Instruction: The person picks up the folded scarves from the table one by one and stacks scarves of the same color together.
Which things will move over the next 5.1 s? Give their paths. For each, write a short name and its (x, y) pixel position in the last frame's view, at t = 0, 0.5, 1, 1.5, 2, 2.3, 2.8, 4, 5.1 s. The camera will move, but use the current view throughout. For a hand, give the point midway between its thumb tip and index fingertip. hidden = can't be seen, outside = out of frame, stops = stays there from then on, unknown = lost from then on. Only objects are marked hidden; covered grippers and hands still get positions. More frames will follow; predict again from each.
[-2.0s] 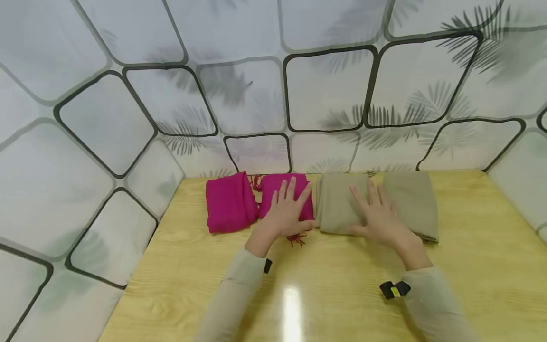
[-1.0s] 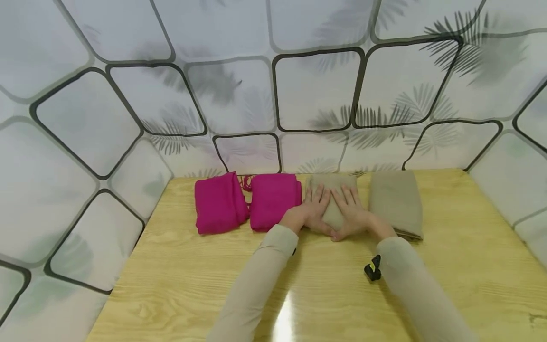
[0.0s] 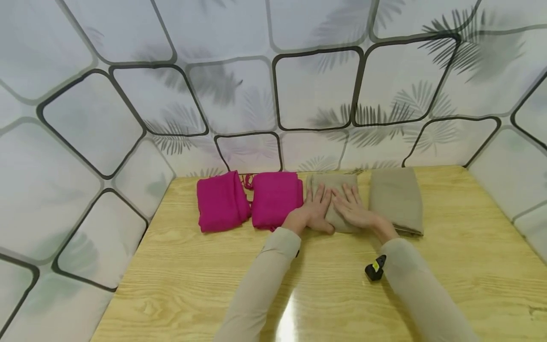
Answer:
folded beige scarf: (332, 202) (333, 206) (334, 212) (338, 227) (339, 228) (344, 220) (349, 212) (312, 220) (355, 245)
left hand: (332, 208) (333, 201) (334, 205) (325, 209) (321, 207) (330, 199) (333, 195) (301, 204) (337, 226)
right hand: (332, 197) (342, 196) (343, 201) (342, 212) (345, 210) (356, 198) (361, 190) (319, 206) (374, 231)

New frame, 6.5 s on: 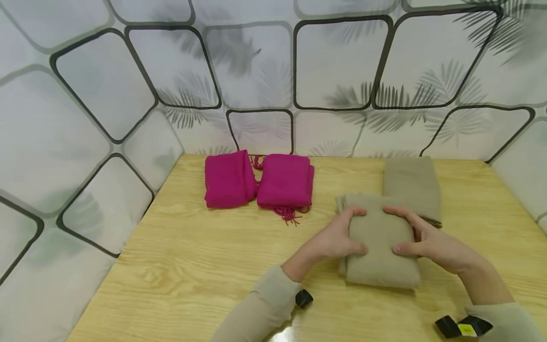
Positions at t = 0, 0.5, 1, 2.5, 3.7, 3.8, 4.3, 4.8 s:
folded beige scarf: (379, 240) (377, 249) stops
left hand: (366, 231) (366, 237) (366, 240) (364, 240) (353, 225) (353, 209) (382, 174) (397, 182)
right hand: (387, 227) (384, 232) (385, 237) (379, 239) (398, 219) (406, 206) (416, 174) (422, 179)

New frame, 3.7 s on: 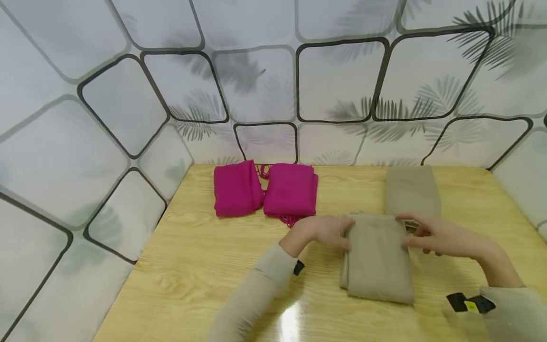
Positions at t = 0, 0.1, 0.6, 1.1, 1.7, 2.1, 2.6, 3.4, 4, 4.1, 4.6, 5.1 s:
folded beige scarf: (413, 195) (413, 195) (413, 195) (413, 199) (410, 197) (412, 199) (411, 197) (396, 188) (378, 187) (374, 188) (362, 186) (362, 188)
left hand: (354, 232) (354, 217) (382, 183) (398, 190) (400, 194) (406, 195) (404, 194) (386, 187) (370, 186) (370, 186) (360, 185) (360, 186)
right hand: (397, 227) (405, 214) (416, 182) (421, 187) (419, 181) (411, 187) (408, 187) (393, 179) (376, 179) (373, 180) (359, 179) (360, 179)

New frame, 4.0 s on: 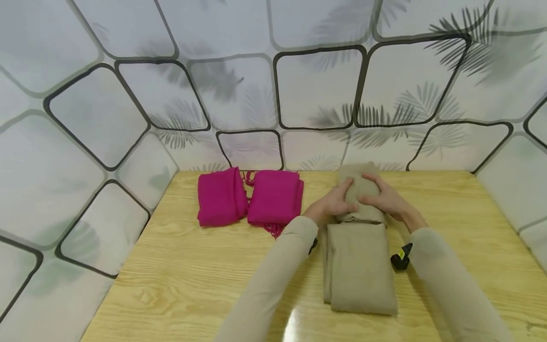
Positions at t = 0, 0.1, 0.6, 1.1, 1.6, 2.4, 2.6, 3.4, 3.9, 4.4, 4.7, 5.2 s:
folded beige scarf: (361, 194) (357, 195) (345, 193) (345, 194) (344, 194) (345, 195) (346, 195) (357, 179) (362, 199) (354, 232) (357, 231) (355, 241)
left hand: (354, 192) (354, 192) (344, 191) (344, 192) (345, 191) (345, 192) (345, 192) (353, 174) (358, 185) (348, 211) (349, 215) (350, 224)
right hand: (360, 185) (357, 186) (344, 185) (344, 185) (344, 185) (345, 185) (347, 186) (358, 167) (370, 181) (371, 203) (378, 203) (373, 211)

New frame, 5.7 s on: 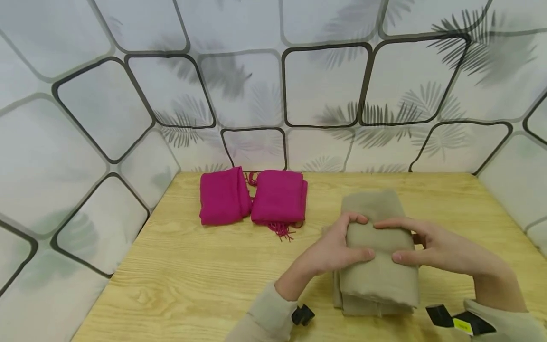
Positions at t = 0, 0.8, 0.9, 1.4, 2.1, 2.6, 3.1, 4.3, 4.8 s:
folded beige scarf: (378, 250) (379, 268) (380, 267) (378, 271) (380, 260) stops
left hand: (370, 236) (371, 257) (370, 257) (369, 261) (372, 250) (374, 249) (373, 250) (375, 250) (371, 247)
right hand: (383, 239) (385, 258) (385, 257) (382, 261) (382, 252) stops

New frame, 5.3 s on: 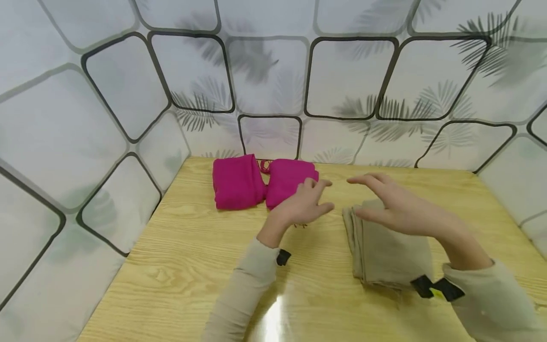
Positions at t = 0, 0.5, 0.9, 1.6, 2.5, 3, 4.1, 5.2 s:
folded magenta fringed scarf: (291, 182) (291, 182) (291, 186) (293, 189) (295, 192) (295, 198) (292, 200) (289, 173)
left hand: (332, 194) (286, 173) (284, 178) (290, 181) (290, 184) (291, 189) (287, 189) (275, 164)
right hand: (349, 194) (309, 173) (305, 179) (296, 183) (298, 186) (298, 191) (294, 186) (309, 160)

